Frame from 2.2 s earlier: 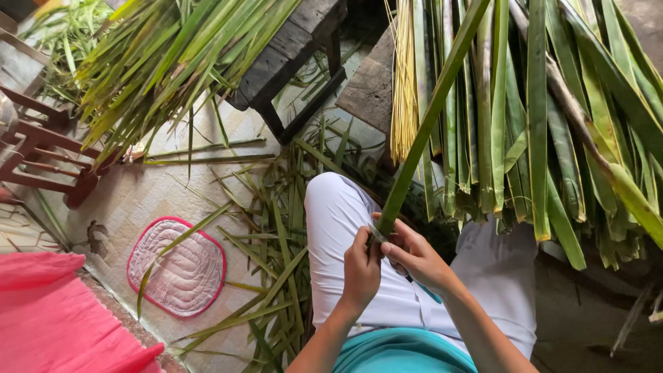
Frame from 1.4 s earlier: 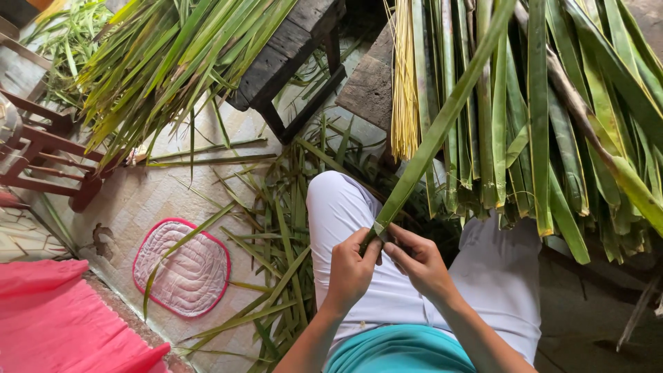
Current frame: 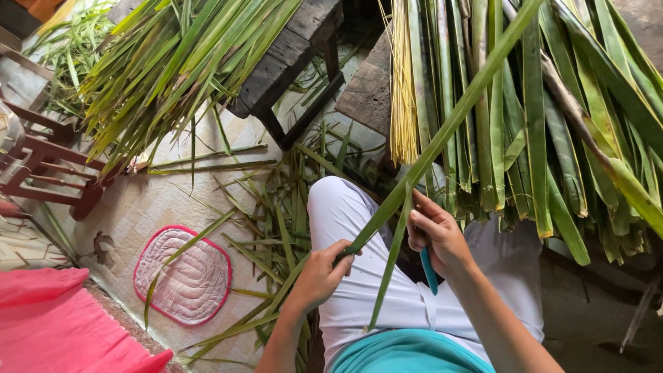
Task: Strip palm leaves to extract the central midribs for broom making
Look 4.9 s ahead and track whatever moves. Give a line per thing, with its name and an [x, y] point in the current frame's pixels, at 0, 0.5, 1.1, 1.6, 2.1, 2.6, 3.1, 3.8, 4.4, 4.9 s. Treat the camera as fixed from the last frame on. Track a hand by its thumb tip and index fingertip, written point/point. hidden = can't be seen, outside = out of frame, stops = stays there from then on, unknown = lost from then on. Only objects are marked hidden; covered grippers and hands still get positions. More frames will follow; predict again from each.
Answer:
green palm leaflet with thin midrib: [443, 135] [445, 138] [423, 150] [404, 167] [391, 184] [378, 200] [371, 208] [353, 208] [372, 220] [376, 228]
small knife with teal handle: [424, 254] [423, 249] [406, 253] [404, 252] [409, 251] [402, 258] [405, 257] [389, 272] [409, 281] [402, 287]
left hand: [351, 260]/[360, 253] [341, 255]/[347, 249] [338, 249]/[341, 246] [334, 250]/[336, 247] [336, 253]/[338, 253] [341, 251]/[337, 256] [339, 250]/[343, 252] [349, 229]/[356, 234] [362, 236]/[371, 237] [368, 237]/[373, 236]
right hand: [413, 216]/[406, 187] [414, 207]/[415, 180] [396, 212]/[397, 186] [395, 212]/[395, 186] [400, 209]/[401, 183] [392, 215]/[392, 190] [395, 215]/[395, 189] [368, 246]/[364, 213] [382, 251]/[377, 214] [378, 250]/[372, 214]

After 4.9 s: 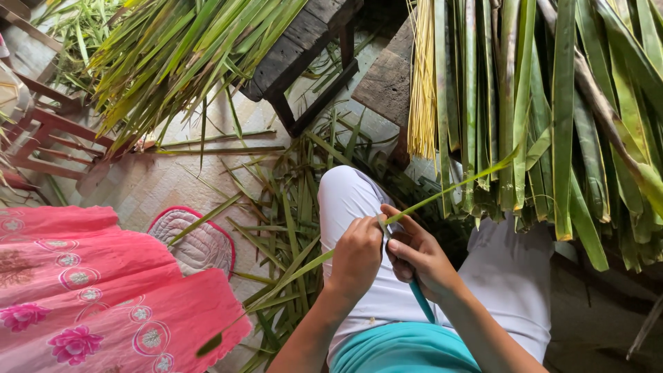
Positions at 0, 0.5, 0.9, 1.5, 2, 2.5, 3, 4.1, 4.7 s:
green palm leaflet with thin midrib: [387, 221] [392, 219] [391, 224] [364, 230] [363, 216] [387, 216] [388, 222] [361, 229] [389, 231]
small knife with teal handle: [411, 281] [415, 274] [419, 270] [457, 219] [505, 247] [425, 263] [436, 262] [465, 249] [450, 255]
left hand: [379, 229]/[384, 229] [383, 225]/[386, 226] [379, 234]/[387, 223] [352, 241]/[369, 235] [361, 226]/[371, 220] [388, 223]/[396, 224] [385, 229]/[392, 227] [359, 236]/[364, 239] [382, 235]/[389, 244]
right hand: [389, 242]/[384, 206] [394, 236]/[390, 206] [402, 229]/[395, 219] [450, 179]/[446, 161] [434, 215]/[421, 197] [404, 234]/[400, 204] [417, 223]/[412, 195] [449, 209]/[447, 175] [437, 219]/[428, 190]

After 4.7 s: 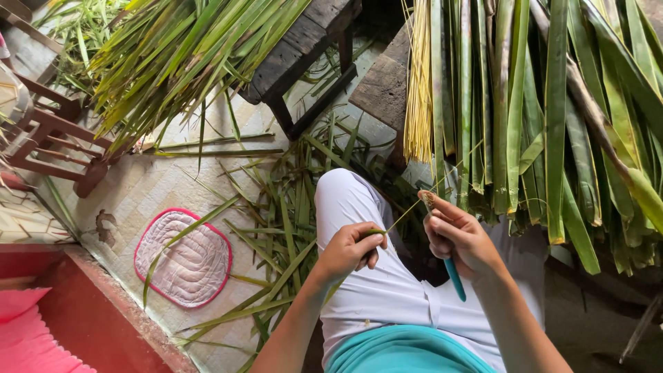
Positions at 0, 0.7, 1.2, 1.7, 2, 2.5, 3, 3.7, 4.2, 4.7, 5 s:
green palm leaflet with thin midrib: [385, 232] [388, 214] [368, 237] [366, 239] [354, 238] [360, 229] [358, 229] [340, 231] [373, 229] [358, 238] [345, 237]
small knife with teal handle: [446, 257] [422, 274] [448, 253] [456, 251] [473, 243] [425, 268] [431, 264] [481, 235] [418, 270] [461, 247] [476, 241]
left hand: [379, 237]/[386, 245] [375, 231]/[383, 213] [363, 240]/[370, 230] [361, 244]/[368, 238] [347, 243]/[357, 234] [346, 236]/[359, 212] [343, 237]/[356, 213] [327, 239]/[338, 219] [371, 235]/[377, 232] [350, 245]/[361, 242] [338, 245]/[349, 236]
right hand: [434, 221]/[425, 192] [404, 241]/[395, 212] [437, 212]/[429, 182] [445, 210]/[439, 181] [466, 200]/[462, 169] [409, 234]/[403, 201] [417, 226]/[408, 198] [479, 189]/[474, 157] [399, 236]/[394, 209] [450, 204]/[445, 174] [473, 196]/[472, 161]

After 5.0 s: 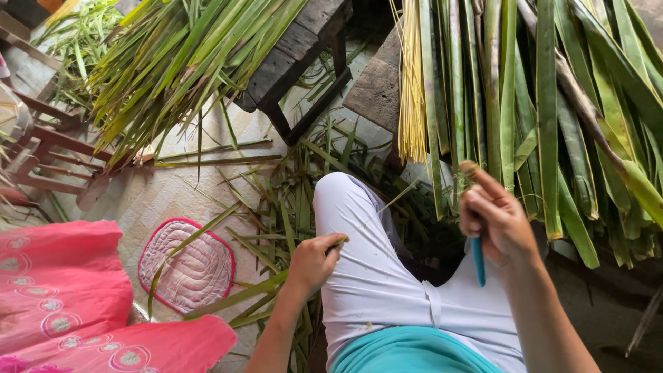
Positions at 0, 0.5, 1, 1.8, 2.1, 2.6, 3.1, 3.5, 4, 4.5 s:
green palm leaflet with thin midrib: [344, 240] [391, 217] [402, 210] stops
small knife with teal handle: [476, 240] [430, 264] [421, 280] [417, 281] [420, 276] [418, 269] [419, 274] [423, 275] [429, 270] [447, 254]
left hand: [337, 248]/[348, 239] [384, 232]/[401, 222] [385, 233]/[389, 247] [382, 221]/[383, 219] [384, 225]/[387, 219] [385, 225]/[392, 210] [382, 224]/[387, 210] [387, 224]/[396, 222] [388, 231]/[394, 227] [376, 243]/[384, 236]
right hand: [470, 194]/[468, 160] [416, 225]/[410, 193] [401, 244]/[394, 211] [396, 246]/[391, 212] [402, 238]/[396, 211] [402, 234]/[400, 212] [400, 238]/[391, 219] [403, 243]/[396, 211] [412, 230]/[407, 201] [434, 205]/[428, 178]

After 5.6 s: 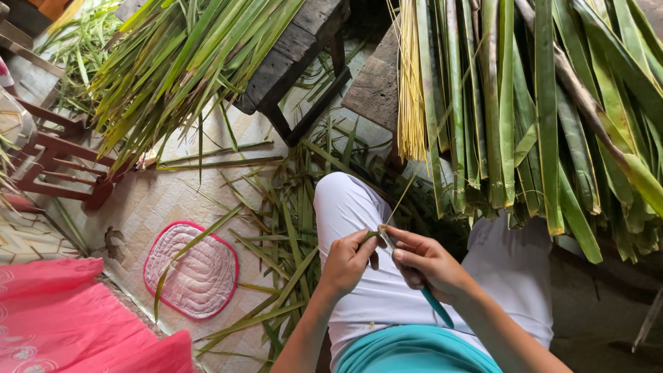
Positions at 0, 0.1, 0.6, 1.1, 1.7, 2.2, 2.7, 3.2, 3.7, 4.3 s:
green palm leaflet with thin midrib: [394, 211] [393, 212] [403, 205] [400, 215] [400, 220] [399, 218] [411, 203] [417, 192] [425, 194] [429, 176]
small knife with teal handle: [420, 284] [424, 283] [426, 278] [444, 262] [449, 257] [456, 251] [439, 264] [429, 276] [412, 290] [422, 273]
left hand: [377, 238]/[384, 254] [374, 238]/[382, 254] [373, 249]/[383, 242] [364, 253]/[372, 248] [365, 255]/[371, 266] [362, 256]/[368, 267] [373, 252]/[386, 248] [375, 244]/[387, 249] [375, 245]/[379, 234] [390, 235]/[396, 240]
right hand: [399, 255]/[388, 227] [403, 250]/[392, 223] [406, 241]/[399, 214] [425, 222]/[413, 190] [435, 215]/[429, 186] [443, 207]/[437, 177] [424, 223]/[416, 194] [409, 242]/[402, 211] [390, 255]/[379, 221] [402, 237]/[395, 221]

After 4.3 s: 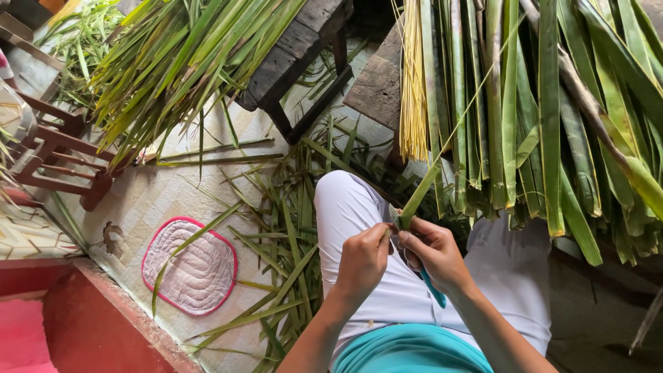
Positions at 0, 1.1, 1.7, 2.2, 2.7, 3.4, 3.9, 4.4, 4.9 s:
green palm leaflet with thin midrib: [430, 174] [424, 173] [439, 158] [428, 159] [447, 154] [453, 156] [474, 157] [469, 161] [439, 147]
small knife with teal handle: [422, 270] [425, 261] [424, 265] [420, 277] [423, 274] [421, 277] [412, 288] [414, 281] [417, 275]
left hand: [390, 232]/[396, 238] [388, 222]/[399, 222] [372, 235]/[380, 234] [377, 235]/[388, 236] [382, 236]/[389, 229] [383, 242]/[389, 250] [377, 238]/[386, 233] [384, 240]/[385, 245] [382, 235]/[383, 248]
right hand: [402, 234]/[395, 219] [409, 229]/[401, 206] [407, 230]/[400, 204] [401, 243]/[395, 217] [404, 239]/[398, 214] [399, 246]/[396, 206] [391, 253]/[386, 218] [395, 243]/[387, 223] [394, 244]/[385, 226]

